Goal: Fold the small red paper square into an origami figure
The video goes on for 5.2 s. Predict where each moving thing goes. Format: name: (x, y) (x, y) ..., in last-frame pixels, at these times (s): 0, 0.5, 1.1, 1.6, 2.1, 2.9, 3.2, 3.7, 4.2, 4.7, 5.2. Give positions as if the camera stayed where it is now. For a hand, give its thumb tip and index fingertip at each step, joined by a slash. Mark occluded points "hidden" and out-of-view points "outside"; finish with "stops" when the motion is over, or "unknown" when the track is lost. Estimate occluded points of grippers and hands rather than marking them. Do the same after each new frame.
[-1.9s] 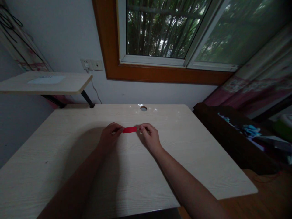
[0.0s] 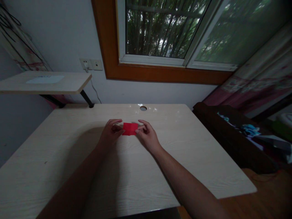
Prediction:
small red origami paper: (130, 129) (130, 129) (130, 130) (130, 130) (129, 131) (129, 133) (129, 133) (129, 134) stops
left hand: (124, 130)/(121, 122) (124, 130)/(122, 123) (123, 130)/(124, 128) (125, 131)/(125, 129) (124, 131)/(125, 130) (126, 133)/(127, 131) (127, 134)/(128, 133) (127, 134)/(128, 135) (127, 135)/(128, 136) (127, 135)/(127, 135) (127, 134)/(127, 133)
right hand: (137, 131)/(139, 121) (137, 130)/(140, 121) (136, 132)/(136, 128) (135, 133)/(134, 128) (134, 133)/(132, 131) (134, 134)/(131, 133) stops

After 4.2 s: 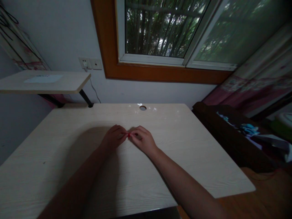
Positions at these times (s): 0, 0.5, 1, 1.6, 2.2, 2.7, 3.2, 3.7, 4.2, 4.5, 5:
right hand: (131, 135)/(129, 136) (131, 135)/(130, 136) (131, 134)/(131, 135) (132, 133)/(133, 134) (131, 133)/(134, 132) (132, 133)/(131, 133) (132, 133)/(131, 134) (132, 133)/(132, 134) (133, 132)/(132, 133) stops

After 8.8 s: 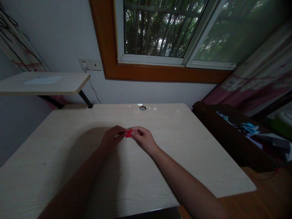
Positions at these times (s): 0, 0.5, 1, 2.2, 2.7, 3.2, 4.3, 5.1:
left hand: (125, 134)/(128, 131) (126, 134)/(127, 132) (125, 132)/(126, 131) (125, 133)/(126, 136) stops

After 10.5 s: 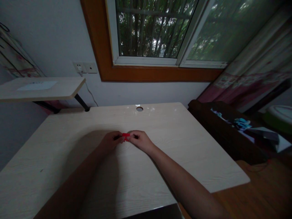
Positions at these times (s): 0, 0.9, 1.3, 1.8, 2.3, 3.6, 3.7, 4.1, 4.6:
right hand: (128, 138)/(127, 140) (127, 140)/(127, 143) (128, 138)/(128, 142) (129, 135)/(129, 137) (129, 137)/(128, 139) (129, 137)/(129, 137) (129, 137)/(129, 137) (133, 133)/(132, 135) (132, 133)/(131, 135)

